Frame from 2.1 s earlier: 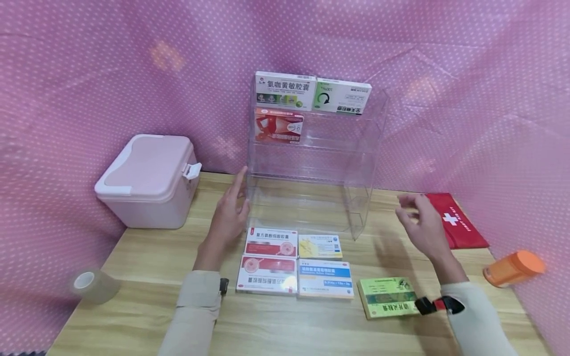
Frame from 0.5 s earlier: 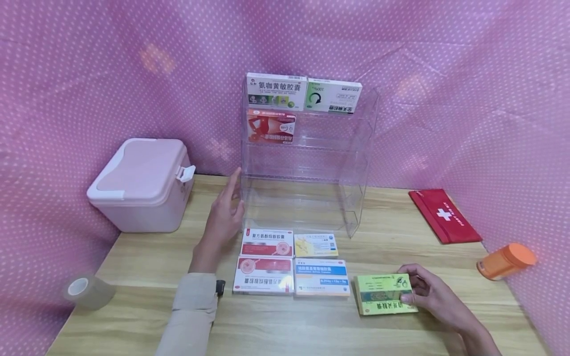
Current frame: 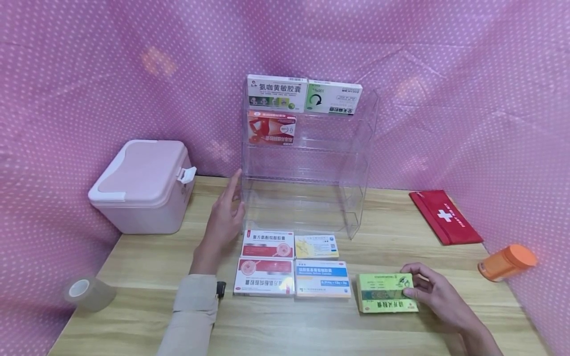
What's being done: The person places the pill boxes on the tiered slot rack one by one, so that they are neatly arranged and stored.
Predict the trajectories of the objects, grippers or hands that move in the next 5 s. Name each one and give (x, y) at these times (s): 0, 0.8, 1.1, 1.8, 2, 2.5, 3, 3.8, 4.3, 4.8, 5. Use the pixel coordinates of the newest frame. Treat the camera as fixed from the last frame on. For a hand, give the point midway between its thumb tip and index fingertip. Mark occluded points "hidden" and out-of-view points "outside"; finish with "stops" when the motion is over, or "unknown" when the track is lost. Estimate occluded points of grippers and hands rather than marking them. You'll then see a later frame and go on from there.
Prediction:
yellow-green pill box: (387, 294) (386, 280) (387, 271) (384, 245) (384, 237) (379, 221) (378, 197) (366, 138) (352, 115) (333, 117) (327, 122)
right hand: (397, 282) (396, 271) (396, 262) (396, 239) (396, 232) (393, 218) (392, 196) (383, 138) (368, 113) (348, 111) (342, 119)

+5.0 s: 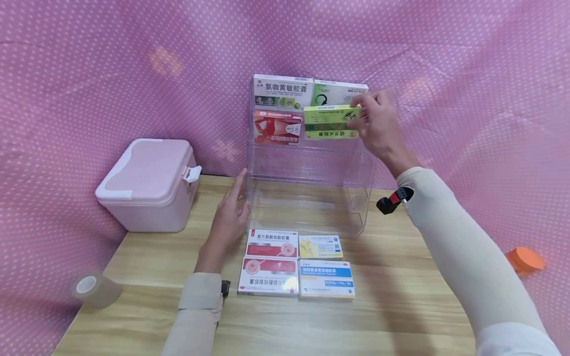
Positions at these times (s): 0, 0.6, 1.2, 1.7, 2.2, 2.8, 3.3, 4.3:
blue and white pill box: (327, 279) (327, 279) (327, 279) (327, 279) (326, 278) (329, 281) (333, 287) (339, 279)
right hand: (348, 119) (341, 125) (365, 147) (350, 229) (337, 266) (340, 275) (344, 277) (352, 271)

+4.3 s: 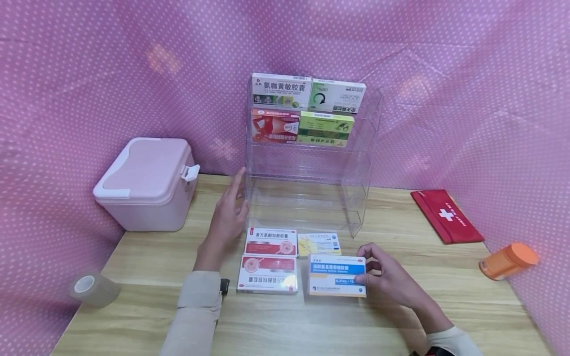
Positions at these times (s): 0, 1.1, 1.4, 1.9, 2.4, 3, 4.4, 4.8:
blue and white pill box: (338, 276) (342, 253) (342, 247) (344, 234) (346, 207) (349, 173) (289, 155) (276, 158)
right hand: (351, 268) (357, 248) (358, 242) (360, 230) (363, 207) (366, 175) (304, 150) (290, 154)

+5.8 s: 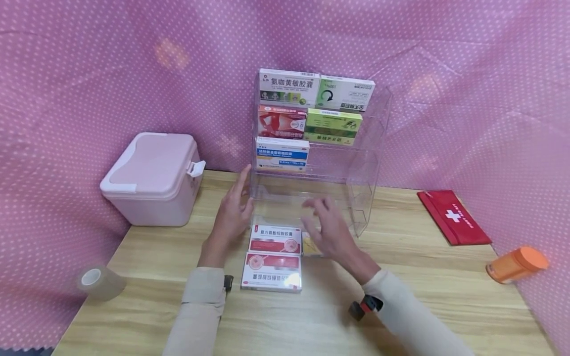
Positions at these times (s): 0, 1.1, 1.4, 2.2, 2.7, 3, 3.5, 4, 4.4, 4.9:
red and white pill box: (272, 272) (287, 288) (288, 293) (302, 271) (317, 249) (326, 238) (351, 207) (369, 165) (360, 139) (349, 140)
right hand: (298, 212) (301, 283) (301, 284) (316, 264) (332, 245) (340, 234) (367, 207) (385, 169) (377, 142) (365, 139)

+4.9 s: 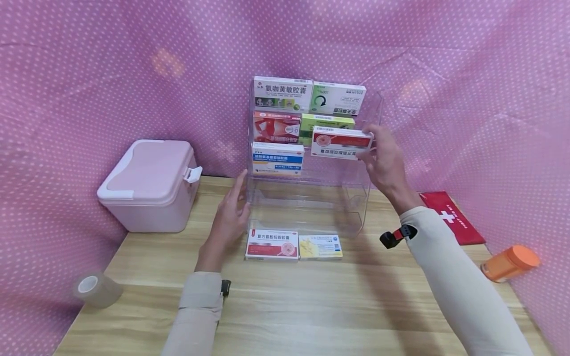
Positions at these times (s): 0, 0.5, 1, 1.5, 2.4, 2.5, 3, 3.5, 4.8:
red and white pill box: (342, 143) (340, 149) (329, 162) stops
small yellow and white pill box: (321, 246) (321, 246) (321, 246) (321, 246) (320, 246) (322, 248) (334, 258) (338, 260) (350, 237)
right hand: (358, 142) (357, 146) (344, 157) (348, 164) (332, 247) (335, 248) (343, 254) (348, 255) (362, 234)

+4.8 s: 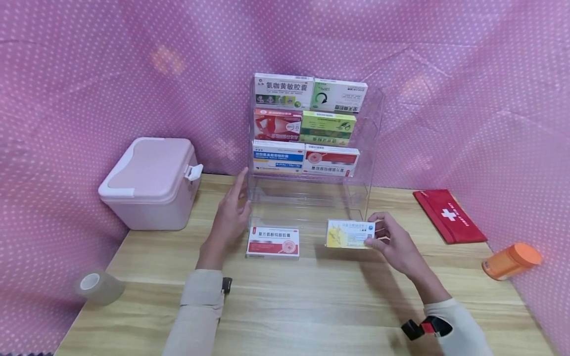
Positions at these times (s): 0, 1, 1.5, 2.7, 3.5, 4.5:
small yellow and white pill box: (351, 234) (347, 192) (332, 174) (294, 187) (273, 188) (273, 188)
right hand: (362, 231) (361, 190) (346, 172) (306, 183) (287, 189) (287, 240)

